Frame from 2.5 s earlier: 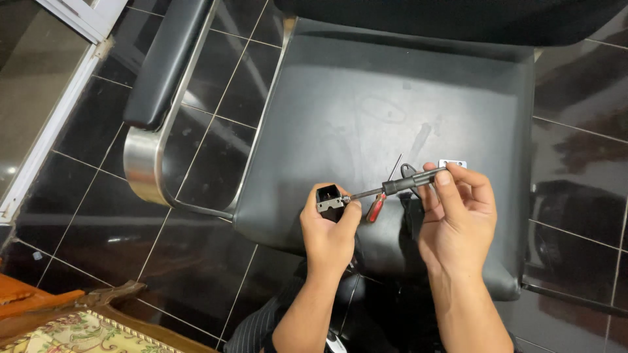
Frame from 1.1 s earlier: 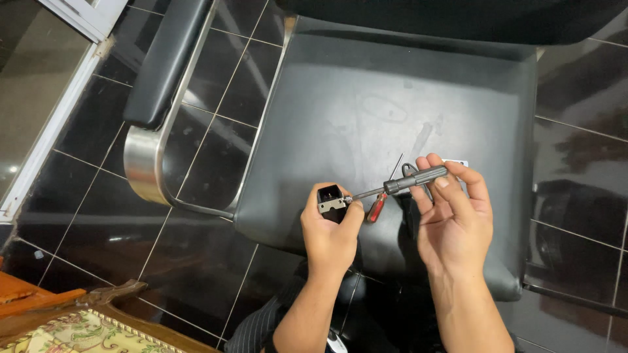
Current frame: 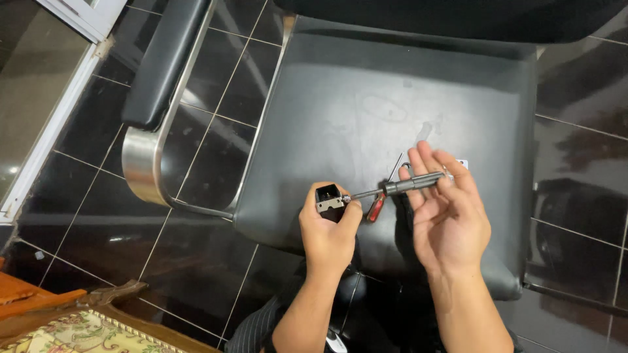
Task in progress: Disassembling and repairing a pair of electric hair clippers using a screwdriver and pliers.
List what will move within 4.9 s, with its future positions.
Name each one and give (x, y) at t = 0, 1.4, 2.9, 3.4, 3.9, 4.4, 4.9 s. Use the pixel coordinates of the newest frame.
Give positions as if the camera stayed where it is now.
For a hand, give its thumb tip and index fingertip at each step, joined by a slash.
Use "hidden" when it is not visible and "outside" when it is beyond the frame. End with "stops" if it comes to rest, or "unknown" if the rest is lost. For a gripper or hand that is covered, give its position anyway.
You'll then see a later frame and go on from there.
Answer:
black hair clipper body: (330, 202) (313, 200) (319, 201) stops
black-handled screwdriver: (400, 186) (377, 208) (386, 202) stops
silver two-hole blade bracket: (330, 204) (313, 197) (319, 199) stops
small chrome taper lever: (346, 199) (330, 200) (338, 201) stops
left hand: (356, 201)/(344, 197) (337, 204)/(326, 198) stops
right hand: (443, 179)/(441, 153) (375, 217)/(376, 210) (380, 211)/(383, 198) (383, 211)/(383, 201) (387, 202)/(387, 201) (384, 204)/(385, 201) (402, 183)/(386, 205)

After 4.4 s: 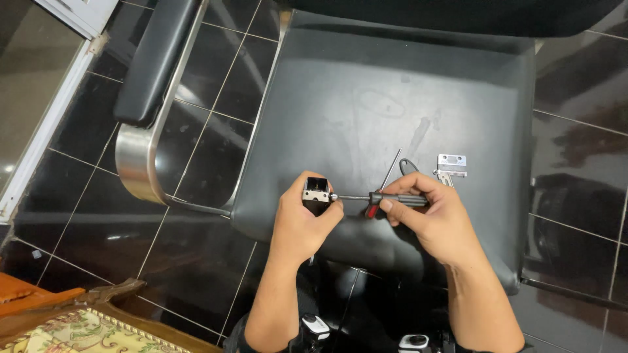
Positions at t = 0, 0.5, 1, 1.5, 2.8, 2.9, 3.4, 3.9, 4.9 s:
right hand: (383, 202)/(384, 199) (402, 181)/(386, 203) (387, 199)/(387, 196) (391, 187)/(383, 214) (385, 202)/(388, 196) (382, 206)/(387, 196) (392, 186)/(393, 212) (383, 206)/(388, 194) (399, 182)/(387, 191)

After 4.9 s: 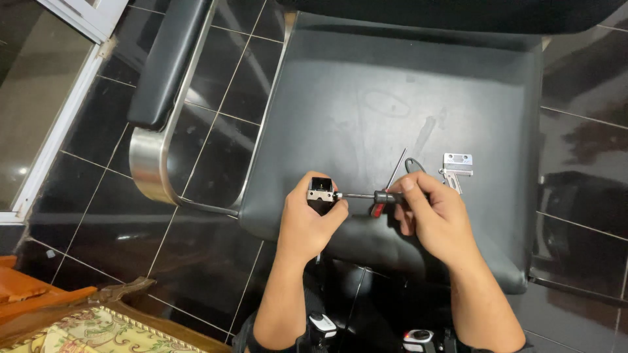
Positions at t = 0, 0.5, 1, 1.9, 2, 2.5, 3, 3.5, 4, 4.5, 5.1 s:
black hair clipper body: (321, 198) (328, 199) (324, 203) (337, 198) (340, 199) (345, 201) (325, 202) (339, 209) (345, 214) (350, 218) (356, 224)
black-handled screwdriver: (388, 197) (386, 194) (388, 181) (379, 175) (378, 173) (378, 167) (381, 161) (388, 165) stops
silver two-hole blade bracket: (320, 195) (328, 198) (319, 184) (338, 191) (341, 193) (347, 196) (327, 192) (342, 199) (346, 206) (351, 210) (357, 206)
small chrome taper lever: (339, 196) (344, 197) (335, 180) (355, 160) stops
left hand: (345, 202)/(335, 195) (350, 202)/(338, 194) (346, 185)/(339, 179) (357, 199)/(348, 176) (360, 201)/(353, 178) (360, 206)/(346, 163) (345, 203)/(338, 172) (364, 211)/(360, 179) (367, 217)/(365, 197) (380, 221)/(364, 201) (356, 218)/(367, 198)
right hand: (403, 183)/(390, 192) (387, 194)/(389, 190) (395, 186)/(396, 178) (387, 186)/(399, 171) (392, 187)/(401, 174) (384, 187)/(400, 174) (393, 177)/(406, 175) (391, 183)/(403, 169) (374, 202)/(370, 178) (371, 198)/(372, 192) (375, 218)/(376, 203)

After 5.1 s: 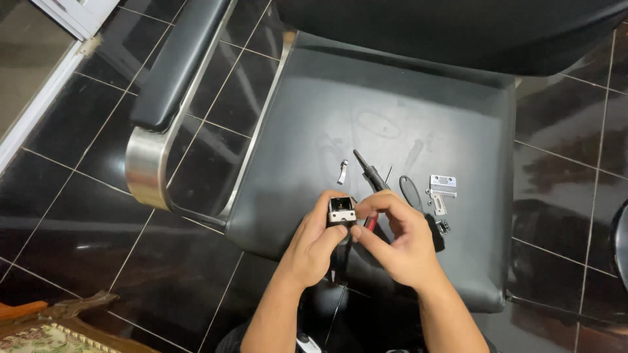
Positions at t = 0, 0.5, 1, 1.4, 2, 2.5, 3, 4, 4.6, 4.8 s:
black hair clipper body: (341, 233) (349, 215) (353, 221) (355, 223) (353, 227) stops
silver two-hole blade bracket: (342, 216) (359, 212) (357, 210) (358, 214) (356, 215) stops
left hand: (341, 228)/(351, 208) (358, 225)/(344, 189) (355, 220)/(344, 199) (354, 221)/(346, 204) (354, 225)/(345, 205) (356, 225)/(348, 207) (355, 226)/(348, 207) (353, 224)/(348, 205) (353, 221)/(352, 202) (352, 221)/(348, 206)
right hand: (358, 228)/(360, 214) (366, 225)/(370, 201) (365, 225)/(372, 201) (365, 227)/(375, 207) (364, 228)/(372, 208) stops

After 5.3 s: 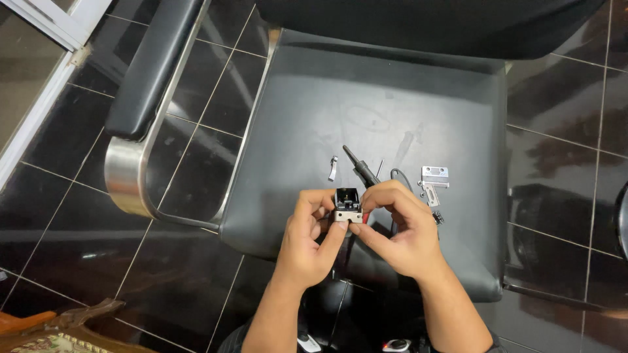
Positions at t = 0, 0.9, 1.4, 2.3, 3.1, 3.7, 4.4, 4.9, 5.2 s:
black hair clipper body: (344, 226) (337, 224) (329, 224) (316, 232) (312, 233) (307, 237) (309, 238) stops
silver two-hole blade bracket: (348, 217) (354, 214) (351, 209) (340, 205) (341, 206) (341, 194) hidden hidden hidden
left hand: (344, 220)/(336, 204) (348, 220)/(329, 182) (334, 208)/(321, 182) (319, 197)/(315, 183) (304, 191)/(310, 183) (291, 193)/(300, 186) (301, 208)/(311, 182) stops
right hand: (354, 227)/(365, 208) (358, 223)/(370, 207) (352, 213)/(368, 203) (346, 212)/(349, 195) (355, 212)/(355, 206) (342, 209)/(345, 199) (335, 200)/(338, 170) (337, 204)/(334, 177) (333, 200)/(332, 171)

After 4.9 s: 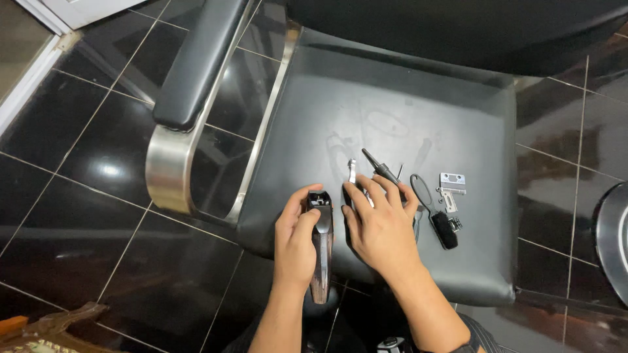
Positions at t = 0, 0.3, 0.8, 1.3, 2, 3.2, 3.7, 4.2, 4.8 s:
black hair clipper body: (321, 244) (322, 244) (319, 244) (316, 244) (315, 236) (316, 235) (318, 236) (318, 235) (321, 227)
small chrome taper lever: (352, 171) (352, 170) (356, 183) (351, 196) (344, 210) (343, 210) (343, 210) (344, 207) (346, 213)
left hand: (314, 211)/(324, 187) (317, 210)/(326, 187) (320, 208)/(322, 191) (332, 208)/(319, 195) (335, 212)/(314, 189) (335, 211)/(315, 190) (339, 213)/(318, 190) (341, 214)/(322, 191) (346, 220)/(328, 194)
right hand: (347, 209)/(346, 183) (344, 206)/(345, 177) (354, 203)/(352, 186) (353, 205)/(359, 198) (354, 213)/(367, 214) (350, 217)/(364, 217) (351, 217)/(364, 217) (347, 217)/(348, 204) (354, 215)/(355, 213)

